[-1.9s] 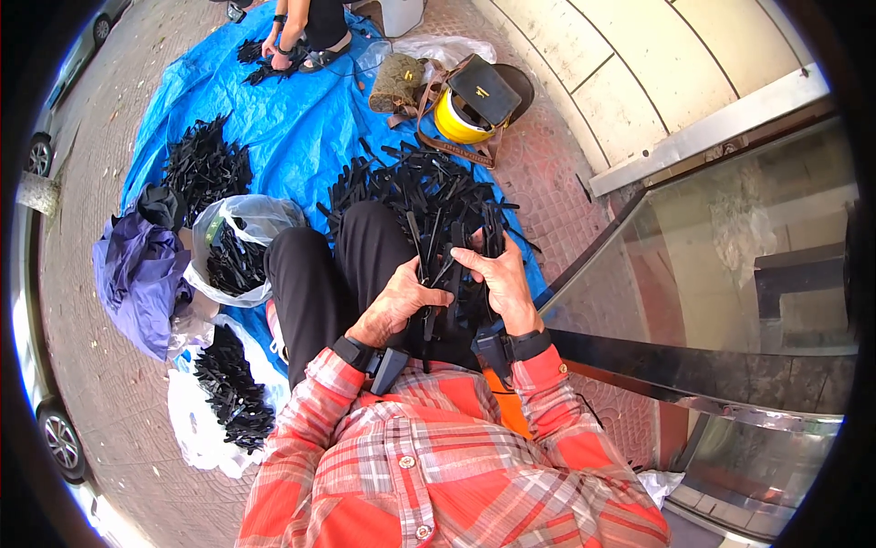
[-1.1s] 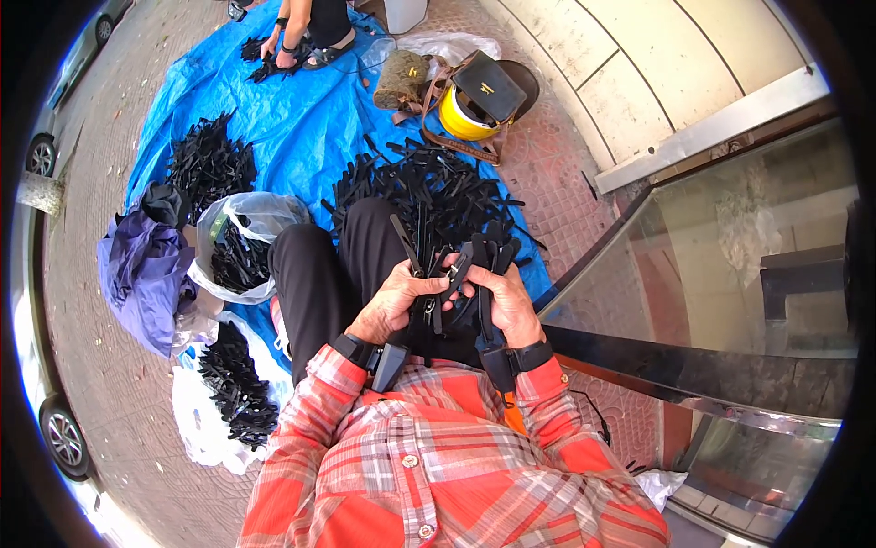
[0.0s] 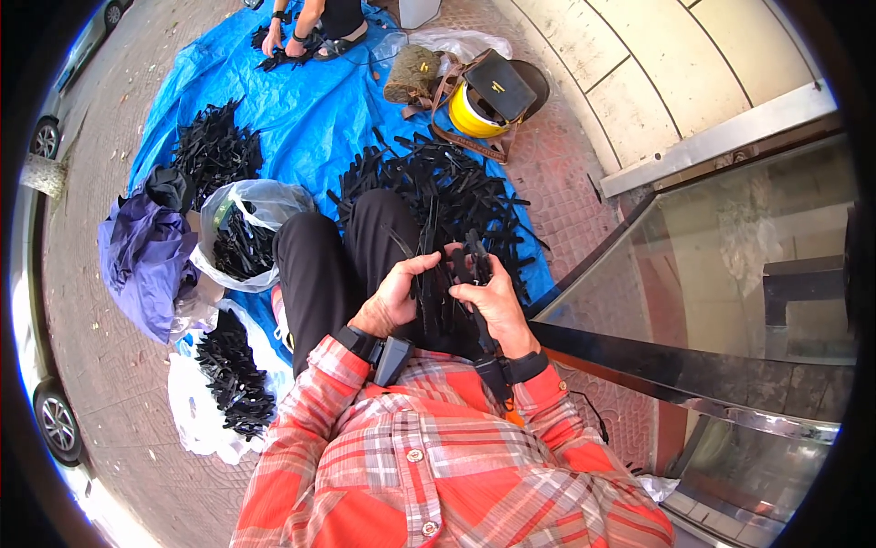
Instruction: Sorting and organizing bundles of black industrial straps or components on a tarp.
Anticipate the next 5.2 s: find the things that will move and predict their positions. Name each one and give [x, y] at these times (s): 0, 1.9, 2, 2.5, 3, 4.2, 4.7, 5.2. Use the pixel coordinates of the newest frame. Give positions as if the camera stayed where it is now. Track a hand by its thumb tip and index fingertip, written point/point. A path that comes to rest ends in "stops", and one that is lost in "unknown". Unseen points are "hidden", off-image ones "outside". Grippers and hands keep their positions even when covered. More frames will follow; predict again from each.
bundle of black straps with metal clips: [428, 274] [426, 272] [423, 270] [412, 251] [334, 325] [335, 283] [381, 293] [370, 307]
bunch of black straps: [474, 274] [465, 325] [447, 334] [476, 237] [255, 220] hidden hidden hidden
small bunch of black straps with clips: hidden hidden hidden hidden hidden hidden [468, 262] [411, 343]
left hand: [437, 253]/[462, 250] [443, 266]/[449, 259] [441, 266]/[446, 258] [427, 235]/[437, 248] [340, 303]/[352, 310] [349, 282]/[360, 265] [394, 282]/[414, 270] [374, 292]/[391, 270]
right hand: [454, 285]/[468, 252] [458, 331]/[455, 284] [452, 325]/[426, 300] [450, 240]/[472, 197] [242, 210]/[237, 221] [345, 187]/[344, 188] [465, 244]/[463, 242] [398, 346]/[381, 340]

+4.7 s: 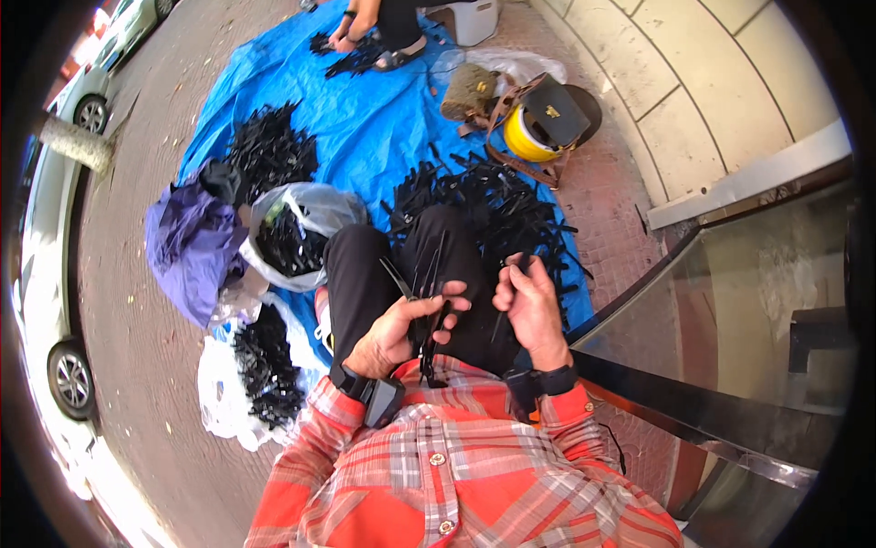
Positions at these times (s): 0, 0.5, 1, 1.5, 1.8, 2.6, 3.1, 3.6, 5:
bundle of black straps with metal clips: [427, 307] [414, 319] [413, 319] [412, 307] [424, 306] [419, 313] [420, 329] [415, 328] hidden
small bunch of black straps with clips: [513, 285] [450, 358] [504, 330] [474, 338] [474, 308] [525, 278] [452, 333] [452, 348] [526, 207]
left hand: [441, 298]/[461, 288] [420, 305]/[438, 286] [421, 304]/[443, 287] [432, 308]/[446, 286] [454, 337]/[456, 318] [429, 316]/[447, 295] [433, 325]/[446, 305] [419, 298]/[440, 297] [309, 275]/[323, 273]
right hand: [512, 267]/[510, 266] [438, 359]/[422, 352] [475, 326]/[484, 306] [455, 336]/[453, 324] [457, 310]/[457, 296] [508, 286]/[513, 264] [465, 324]/[439, 310] [454, 335]/[435, 326] [512, 198]/[507, 206]

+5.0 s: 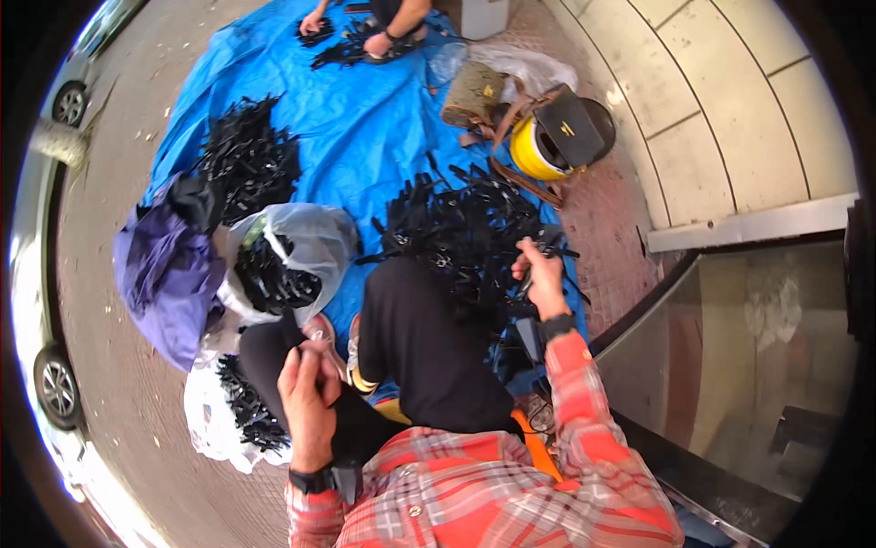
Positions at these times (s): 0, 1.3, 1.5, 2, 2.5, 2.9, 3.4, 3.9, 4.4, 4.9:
bundle of black straps with metal clips: hidden hidden hidden hidden hidden hidden hidden [434, 347] [417, 365] [430, 356]
small bunch of black straps with clips: [541, 249] [539, 263] [588, 290] [489, 295] [567, 333] [540, 332] [574, 363] [543, 360] [480, 390] [524, 354]
left hand: [307, 350]/[324, 346] [426, 282]/[434, 289] [490, 326]/[497, 327] [498, 300]/[505, 297] [500, 331]/[502, 348] [512, 351]/[512, 360] [509, 355]/[508, 344] [466, 366]/[471, 350] [456, 376]/[455, 363] [455, 375]/[468, 368]
right hand: [526, 239]/[519, 246] [531, 268]/[527, 270] [581, 293]/[579, 286] [475, 327]/[474, 326] [550, 338]/[532, 353] [520, 347]/[509, 361] [574, 352]/[552, 348] [530, 348]/[519, 345] [483, 386]/[474, 377] [490, 374]/[487, 359]

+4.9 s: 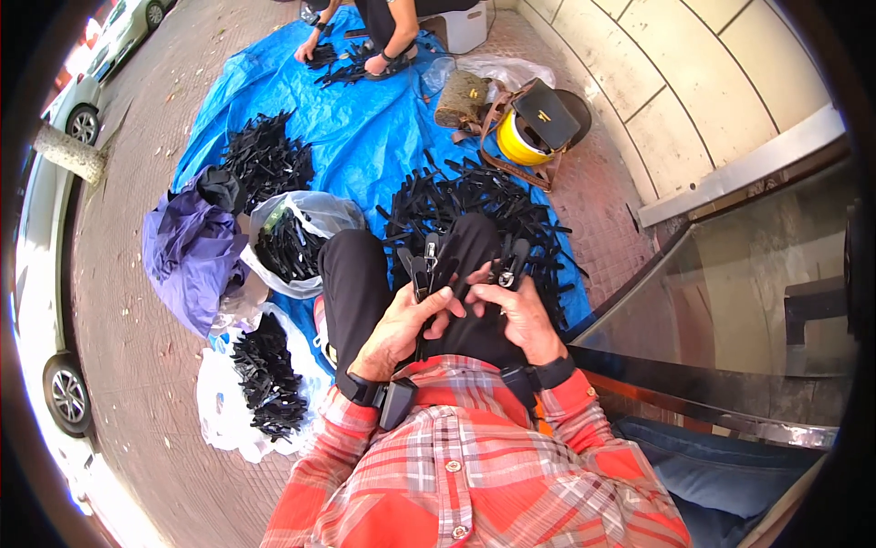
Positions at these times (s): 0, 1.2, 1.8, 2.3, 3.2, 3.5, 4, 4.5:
bundle of black straps with metal clips: [424, 274] [291, 315] [262, 358] [336, 283] [468, 243] [500, 255] [498, 239] [484, 235]
small bunch of black straps with clips: [508, 269] [347, 213] hidden hidden hidden hidden hidden hidden
left hand: [447, 288]/[460, 288] [309, 306]/[322, 302] [270, 350]/[270, 333] [351, 290]/[366, 278] [340, 86]/[346, 75] [499, 54]/[508, 44] [584, 86]/[595, 75] [523, 116]/[536, 97]
right hand: [479, 288]/[476, 278] [330, 216]/[321, 209] [287, 221]/[299, 215] [359, 241]/[353, 249] [454, 249]/[449, 263] [480, 268]/[467, 276] [475, 258]/[469, 256] [462, 256]/[455, 255]

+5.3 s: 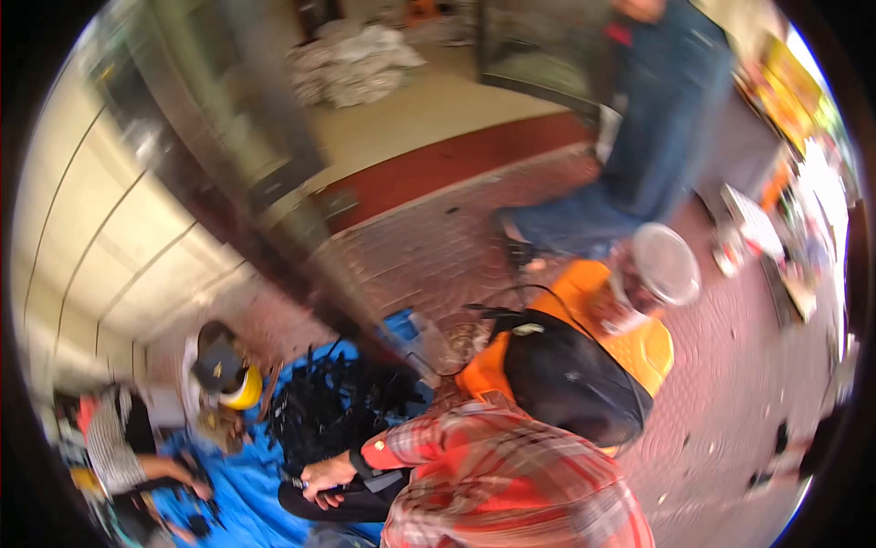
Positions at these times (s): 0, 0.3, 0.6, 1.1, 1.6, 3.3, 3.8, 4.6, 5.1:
bundle of black straps with metal clips: [298, 482] [313, 404] [347, 403] hidden hidden hidden hidden hidden hidden
bundle of long black straps: hidden hidden hidden hidden [328, 416] [332, 446] [340, 448] [342, 460] [336, 454]
small bunch of plain black straps: hidden hidden hidden hidden hidden hidden hidden [292, 406] [316, 415]
left hand: [279, 503]/[262, 495] outside outside outside outside [337, 440]/[333, 433] [344, 442]/[330, 432] [341, 450]/[324, 437] [331, 440]/[314, 438]
right hand: [310, 496]/[319, 502] [304, 405]/[309, 414] [344, 410]/[343, 404] [359, 436]/[327, 427] [339, 421]/[326, 409] outside/[354, 538] [256, 426]/[250, 412] [284, 404]/[278, 399] [310, 424]/[306, 416]

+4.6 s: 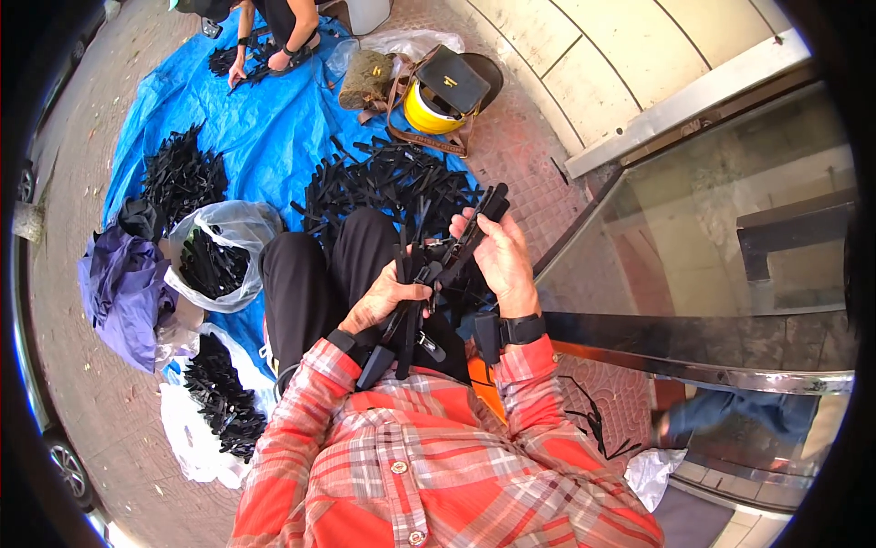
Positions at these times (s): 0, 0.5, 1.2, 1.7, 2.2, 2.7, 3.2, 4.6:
bundle of long black straps: [412, 290] [414, 277] [405, 293] [410, 295] [410, 295] [418, 286] [402, 290] [393, 287]
small bunch of plain black straps: [479, 223] [463, 248] [440, 293] [458, 287] [457, 263] [465, 264] [523, 251] [438, 356]
left hand: [431, 291]/[436, 261] [436, 273]/[425, 243] [419, 268]/[425, 269] [420, 263]/[425, 271] [429, 287]/[433, 269] [440, 297]/[439, 260] [419, 275]/[422, 249] [397, 266]/[410, 247]
right hand: [484, 215]/[481, 202] [450, 241]/[455, 232] [440, 295]/[427, 282] [433, 294]/[436, 285] [459, 244]/[450, 250] [439, 251]/[445, 253] [513, 237]/[508, 237] [442, 358]/[419, 350]

